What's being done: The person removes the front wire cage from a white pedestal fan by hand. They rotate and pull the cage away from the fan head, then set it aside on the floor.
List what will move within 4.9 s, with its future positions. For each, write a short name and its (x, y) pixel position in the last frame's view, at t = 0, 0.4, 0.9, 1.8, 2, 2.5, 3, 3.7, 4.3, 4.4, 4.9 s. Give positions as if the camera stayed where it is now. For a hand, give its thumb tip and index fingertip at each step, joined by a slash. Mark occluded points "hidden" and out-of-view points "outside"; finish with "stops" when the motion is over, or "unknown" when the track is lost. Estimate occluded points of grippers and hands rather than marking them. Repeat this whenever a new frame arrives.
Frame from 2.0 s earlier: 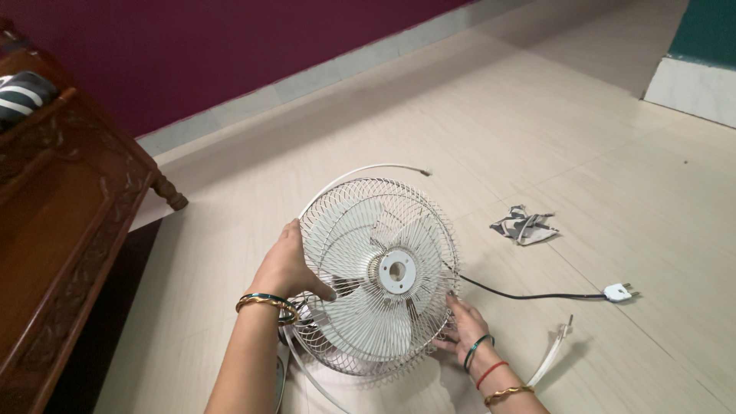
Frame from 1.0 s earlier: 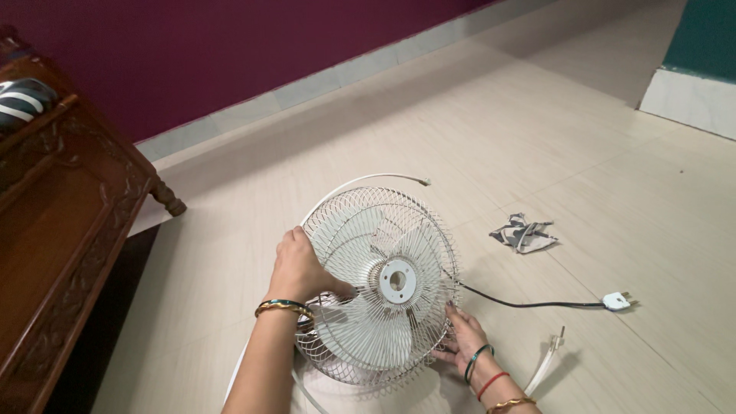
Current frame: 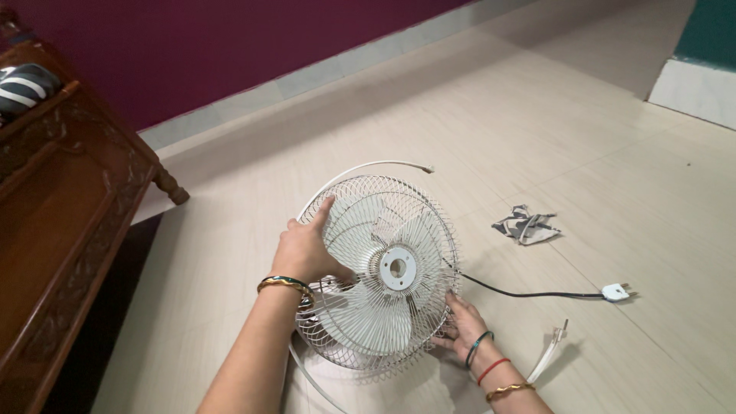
white plastic rim ring: (286, 307) (285, 308) (285, 310) (288, 318) (287, 323) (289, 334) (295, 319) (280, 320) (285, 313) (288, 311) (293, 321)
left hand: (351, 288)/(330, 195) (349, 288)/(329, 196) (346, 288)/(328, 196) (346, 287)/(326, 195) (347, 286)/(327, 194) (347, 289)/(329, 199) (347, 286)/(327, 202) (333, 245)/(290, 215) (312, 246)/(303, 244) (308, 244)/(301, 246) (291, 238)/(302, 248)
right hand: (449, 294)/(445, 298) (452, 294)/(446, 305) (455, 297)/(444, 306) (514, 300)/(537, 293) (536, 338)/(559, 340) (510, 324)/(511, 340) (462, 297)/(477, 283) (437, 294)/(439, 301) (455, 285)/(442, 288) (460, 282)/(445, 287) (473, 280)/(463, 284)

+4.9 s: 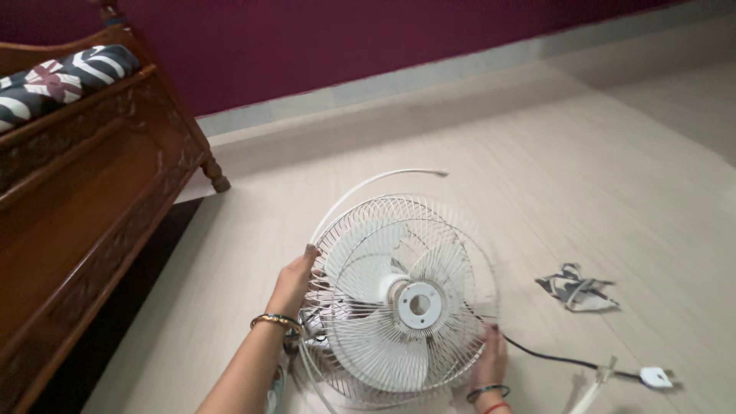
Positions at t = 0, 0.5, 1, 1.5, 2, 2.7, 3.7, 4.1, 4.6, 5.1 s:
front wire fan cage: (412, 301) (411, 298) (411, 297) (410, 285) (384, 281) (383, 288) (381, 287) (406, 281) (413, 300) (412, 352)
white plastic rim ring: (299, 334) (295, 345) (297, 342) (299, 334) (309, 380) (307, 412) (315, 349) (284, 291) (317, 315) (320, 342)
white fan body with blades: (374, 313) (370, 313) (371, 311) (372, 308) (352, 342) (330, 371) (290, 323) (213, 303) stops
left hand: (313, 248)/(322, 259) (307, 248)/(324, 260) (334, 255)/(337, 253) (321, 276)/(319, 253) (279, 335)/(313, 300) (284, 357)/(302, 320) (287, 347)/(306, 309) (296, 312)/(301, 275) (311, 319)/(329, 316) (291, 328)/(329, 337)
right hand: (496, 328)/(484, 329) (490, 309)/(465, 307) (489, 310)/(460, 307) (501, 286)/(482, 291) (473, 253)/(495, 229) (477, 223)/(484, 213) (453, 224)/(478, 223) (503, 235)/(506, 255) (508, 271)/(508, 273) (506, 312)/(524, 315)

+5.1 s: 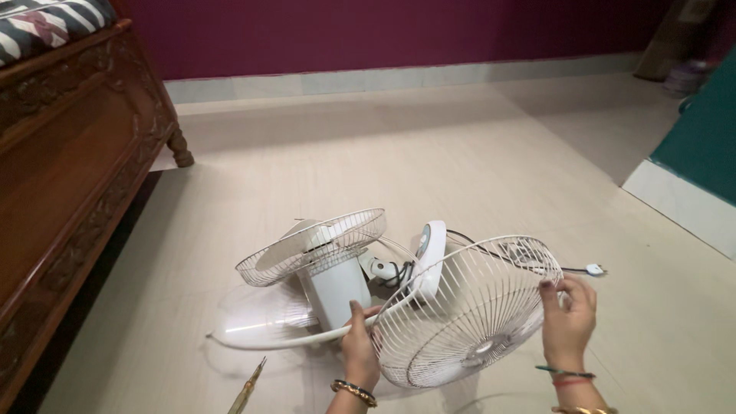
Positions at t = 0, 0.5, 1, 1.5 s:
front wire fan cage: (469, 319) (490, 386) (530, 324) (512, 308)
white plastic rim ring: (379, 315) (376, 340) (353, 327) (362, 329)
left hand: (354, 303)/(384, 311) (367, 322)/(393, 330) (347, 310)/(367, 323) (339, 300)/(377, 330)
right hand: (545, 286)/(553, 288) (605, 383)/(595, 382) (589, 376)/(586, 369) (545, 361)/(544, 362)

